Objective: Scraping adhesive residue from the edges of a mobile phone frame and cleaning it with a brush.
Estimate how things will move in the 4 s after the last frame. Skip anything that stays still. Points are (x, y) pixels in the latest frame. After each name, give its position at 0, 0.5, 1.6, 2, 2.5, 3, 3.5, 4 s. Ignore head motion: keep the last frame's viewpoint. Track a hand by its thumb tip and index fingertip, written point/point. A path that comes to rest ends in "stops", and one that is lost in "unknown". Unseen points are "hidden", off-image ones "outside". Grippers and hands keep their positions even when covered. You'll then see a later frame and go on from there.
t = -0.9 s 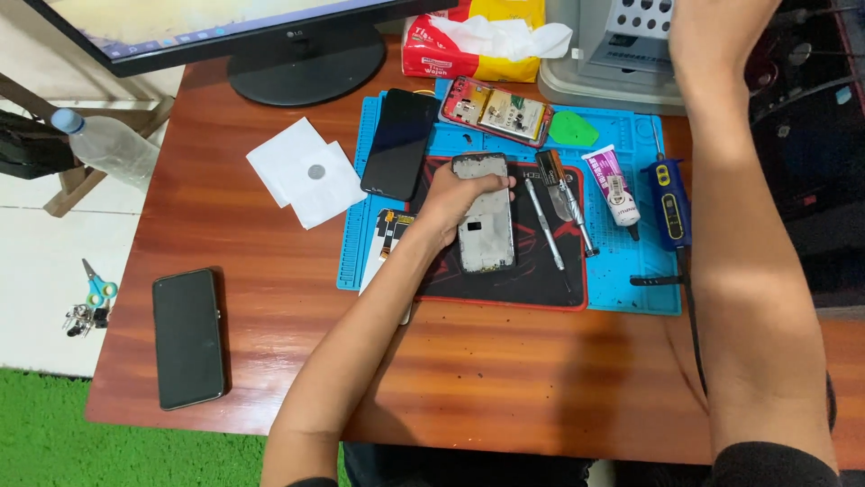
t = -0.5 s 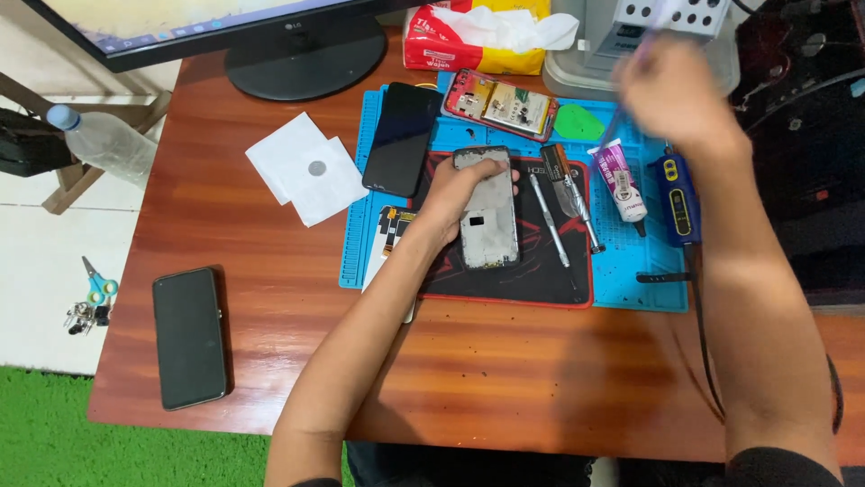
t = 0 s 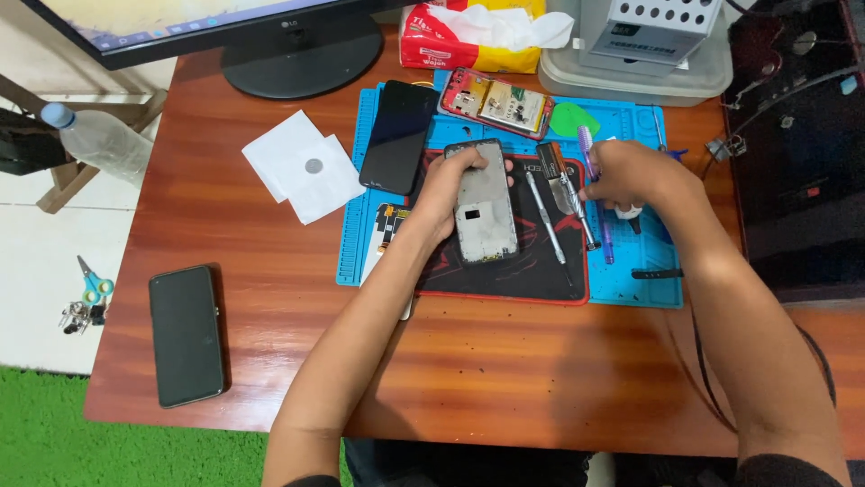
gray phone frame: (481, 202) (482, 177) (470, 142) (476, 138) (503, 133) (499, 141) (502, 138) (500, 146)
purple toothbrush: (596, 195) (576, 176) stops
left hand: (502, 156)/(493, 152) (480, 114)/(487, 119) (434, 85)/(496, 94) (429, 92)/(450, 62) (470, 107)/(473, 78) (485, 111)/(482, 119) (481, 126)/(469, 107) (487, 131)/(480, 121)
right hand: (592, 194)/(596, 176) (556, 156)/(551, 155) (500, 170)/(497, 173) (472, 196)/(495, 126) (509, 170)/(517, 131) (508, 174)/(505, 135) (506, 169)/(507, 140) (501, 170)/(504, 149)

